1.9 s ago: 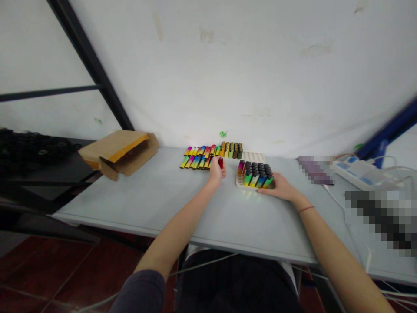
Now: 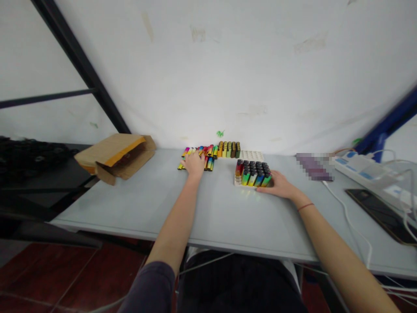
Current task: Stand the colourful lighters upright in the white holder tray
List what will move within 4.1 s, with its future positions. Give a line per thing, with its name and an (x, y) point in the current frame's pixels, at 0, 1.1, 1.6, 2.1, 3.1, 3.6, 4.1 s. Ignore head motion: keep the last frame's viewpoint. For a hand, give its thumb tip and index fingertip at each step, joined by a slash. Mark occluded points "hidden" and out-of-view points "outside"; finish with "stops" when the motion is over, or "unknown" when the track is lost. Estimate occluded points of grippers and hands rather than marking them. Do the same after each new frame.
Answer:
red gradient lighter: hidden (220, 154) (220, 165) (223, 165) (228, 165) (236, 167) (238, 168)
left hand: (203, 154)/(203, 153) (223, 149)/(225, 156) (212, 149)/(221, 164) (220, 159)/(223, 168) (226, 156)/(229, 166) (240, 166)/(240, 165) (240, 171)/(240, 166)

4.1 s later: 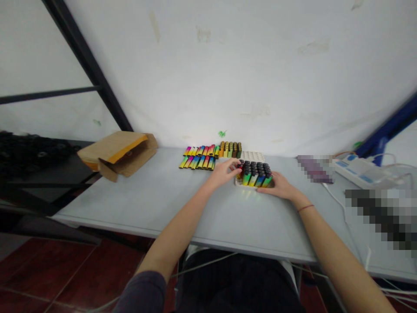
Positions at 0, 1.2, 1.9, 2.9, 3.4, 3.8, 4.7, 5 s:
green-yellow lighter: (184, 162) (175, 159) (215, 158) (227, 169) (226, 169) (226, 168) (236, 168) (238, 172)
left hand: (241, 171)/(241, 167) (177, 157)/(179, 157) (216, 149)/(217, 154) (227, 158)/(228, 169) (225, 160)/(226, 169) (223, 158)/(226, 169) (238, 164)/(236, 161) (242, 169)/(241, 167)

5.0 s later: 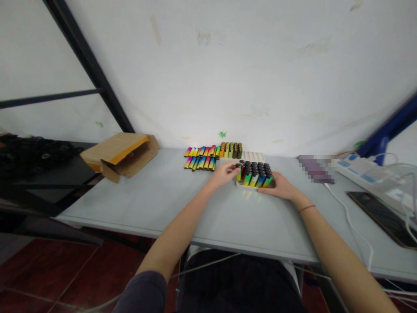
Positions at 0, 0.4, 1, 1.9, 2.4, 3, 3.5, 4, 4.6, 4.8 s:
magenta-yellow lighter: (188, 162) (188, 162) (186, 162) (188, 148) (221, 163) (223, 166) (224, 166) (231, 164) (237, 175) (239, 177)
left hand: (242, 169)/(241, 167) (242, 175)/(242, 170) (191, 156)/(192, 154) (186, 142)/(193, 144) (221, 150)/(223, 163) (220, 157)/(223, 168) (221, 159)/(224, 169) (239, 165)/(236, 164) (241, 178)/(240, 173) (241, 179)/(239, 174)

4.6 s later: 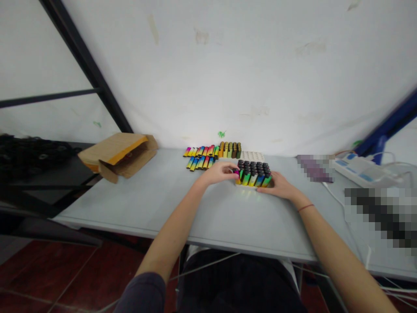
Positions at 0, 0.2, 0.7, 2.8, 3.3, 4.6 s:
magenta-yellow lighter: (237, 175) (238, 176) (240, 178) (245, 152) stops
white tray full of lighters: (253, 177) (253, 177) (254, 177) (255, 152) stops
white holder tray: (252, 156) (252, 156) (252, 156) (249, 175) stops
blue-yellow lighter: (190, 163) (190, 163) (190, 163) (190, 163) (190, 163) (207, 157)
left hand: (241, 178)/(239, 172) (240, 179)/(239, 174) (237, 167)/(235, 170) (245, 189)/(249, 183) (237, 178)/(243, 174) (212, 147)/(212, 154)
right hand: (256, 190)/(257, 180) (256, 189)/(257, 179) (256, 190)/(257, 175) (258, 161)/(262, 155) (258, 172)/(263, 163) (255, 186)/(256, 171)

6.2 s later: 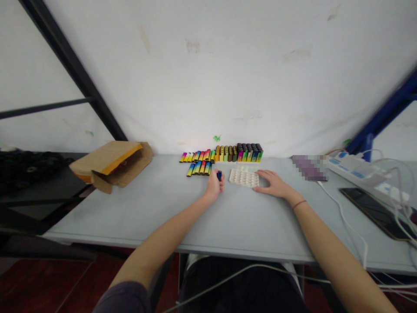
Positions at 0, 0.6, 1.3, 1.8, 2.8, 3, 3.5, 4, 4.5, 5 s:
blue-yellow lighter: (220, 176) (221, 170) (231, 170) stops
blue-yellow lighter: (191, 170) (191, 170) (191, 170) (188, 165) (182, 155) (202, 162) (215, 169) (216, 173) (214, 173) (221, 166)
left hand: (218, 166)/(219, 177) (223, 164)/(221, 167) (231, 171)/(232, 163) (205, 159)/(208, 157) (180, 154)/(187, 156) (200, 149)/(203, 156) (214, 154)/(217, 169) (213, 164)/(215, 175) (212, 162)/(214, 176) (225, 162)/(224, 165)

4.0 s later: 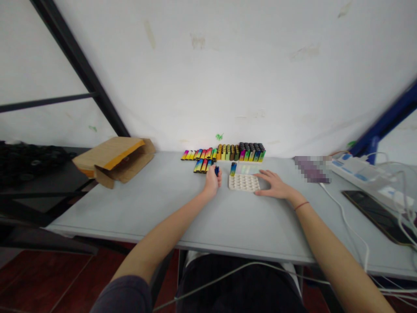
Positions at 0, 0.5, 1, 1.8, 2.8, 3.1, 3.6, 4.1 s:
blue-yellow lighter: (233, 170) (233, 170) (233, 170) (233, 170) (249, 164) (258, 169) (266, 166) (260, 172)
blue-yellow lighter: (217, 171) (216, 171) (223, 165) (237, 168) (244, 165) (252, 168) (254, 167) (255, 171)
left hand: (214, 163)/(216, 174) (213, 161)/(215, 174) (227, 161)/(225, 164) (238, 166)/(238, 165) (247, 161)/(248, 159) (257, 166)/(260, 164) (259, 164)/(261, 162) (260, 167)/(258, 166)
right hand: (254, 194)/(252, 176) (254, 194)/(252, 176) (253, 194)/(252, 175) (252, 194)/(252, 176) (252, 194)/(251, 175) (252, 194)/(252, 175) (263, 171)/(261, 170) (257, 178)/(255, 176)

